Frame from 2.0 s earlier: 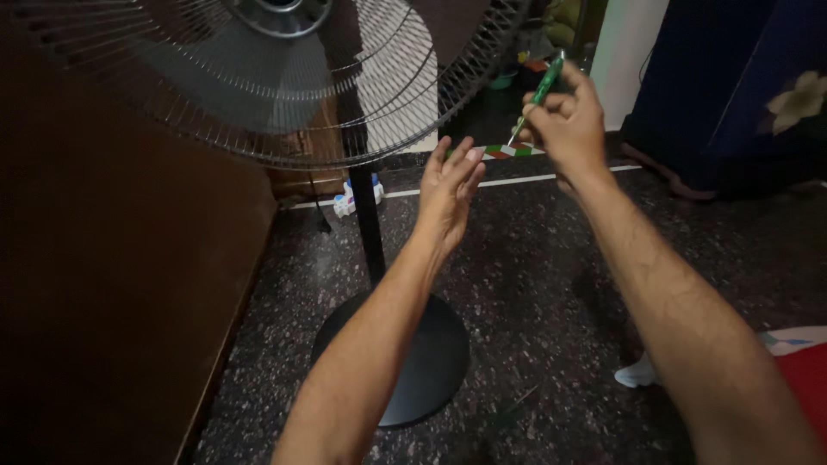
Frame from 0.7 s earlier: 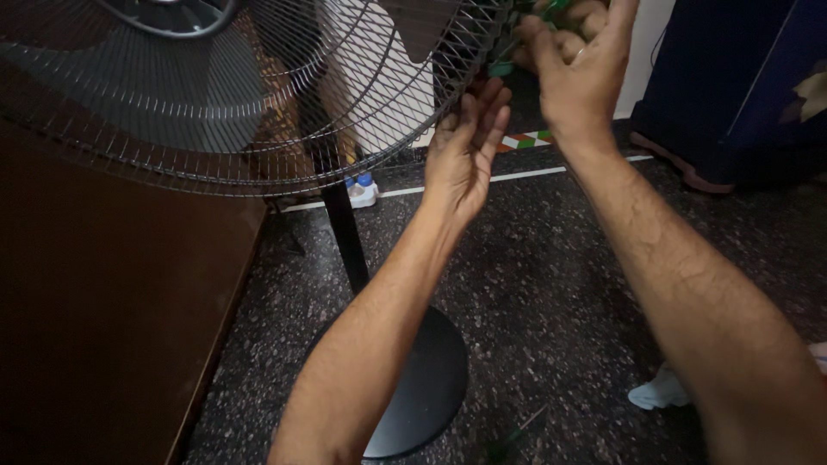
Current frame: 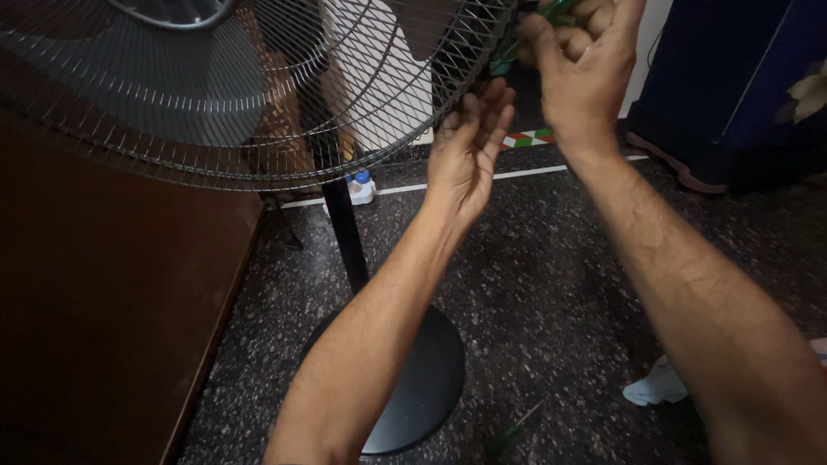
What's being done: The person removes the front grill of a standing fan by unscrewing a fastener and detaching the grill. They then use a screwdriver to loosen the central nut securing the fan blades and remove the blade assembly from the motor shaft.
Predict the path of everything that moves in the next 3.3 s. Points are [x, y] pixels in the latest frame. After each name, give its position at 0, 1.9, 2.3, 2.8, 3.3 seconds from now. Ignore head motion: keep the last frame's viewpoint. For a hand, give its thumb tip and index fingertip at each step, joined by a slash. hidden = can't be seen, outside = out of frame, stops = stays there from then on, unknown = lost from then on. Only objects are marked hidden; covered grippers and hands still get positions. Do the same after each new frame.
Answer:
round wire front fan grill: [213, 67] [219, 99] [218, 97] stops
right hand: [537, 19]/outside [576, 22]/[609, 11] [575, 13]/[581, 17] [579, 14]/[586, 18] [596, 15]/[607, 19]

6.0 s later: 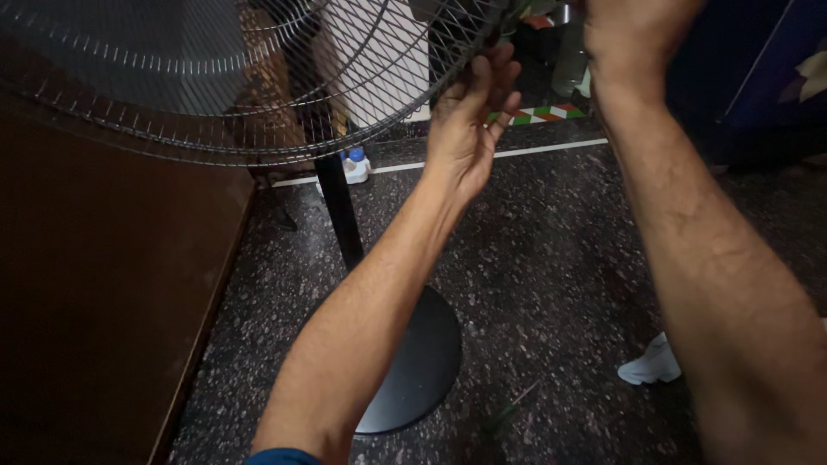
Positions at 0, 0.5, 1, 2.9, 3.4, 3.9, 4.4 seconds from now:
round wire front fan grill: [207, 54] [203, 52] [204, 53] [235, 52] [230, 52] [209, 46] [201, 34]
left hand: [486, 72]/[495, 59] [480, 72]/[492, 59] [485, 72]/[494, 59] [484, 80]/[495, 67] [486, 80]/[498, 68] [484, 78]/[493, 65] [475, 80]/[478, 66]

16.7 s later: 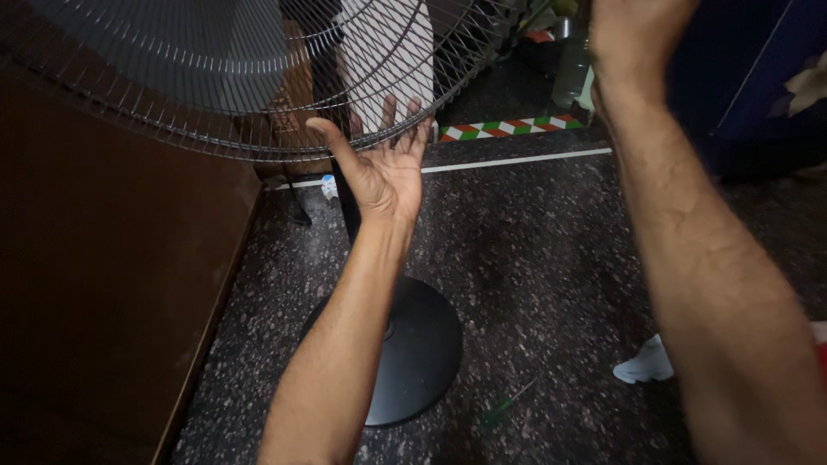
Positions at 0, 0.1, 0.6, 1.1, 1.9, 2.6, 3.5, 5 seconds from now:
green-handled screwdriver: hidden hidden [568, 22] [515, 124] [468, 343] [476, 346] hidden hidden
round wire front fan grill: [233, 49] [233, 48] [239, 54] [251, 80] [274, 137] [260, 135] [263, 57] outside
left hand: [317, 134]/[370, 100] [317, 134]/[364, 106] [321, 133]/[367, 102] [320, 141]/[371, 99] [333, 152]/[373, 103] [314, 152]/[363, 108] [324, 130]/[367, 103] [60, 15]/[18, 31]
right hand: outside outside [622, 7]/outside [526, 106]/[550, 90] [459, 346]/[470, 332] [468, 347]/[476, 334] [497, 113]/[542, 67] outside

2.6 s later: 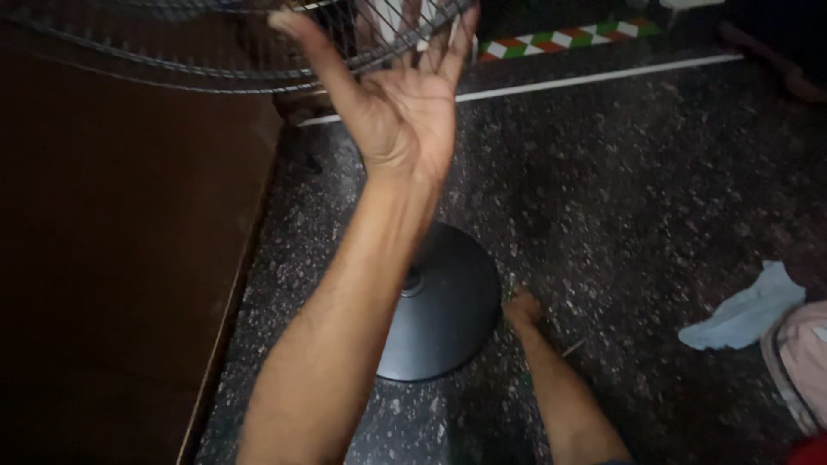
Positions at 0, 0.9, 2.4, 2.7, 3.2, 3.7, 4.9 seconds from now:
green-handled screwdriver: [512, 289] hidden hidden hidden hidden hidden [491, 372]
round wire front fan grill: [220, 31] outside outside outside outside outside outside
left hand: [298, 58]/outside [310, 17]/outside outside outside outside outside outside
right hand: [504, 296]/[514, 281] outside outside outside outside outside outside

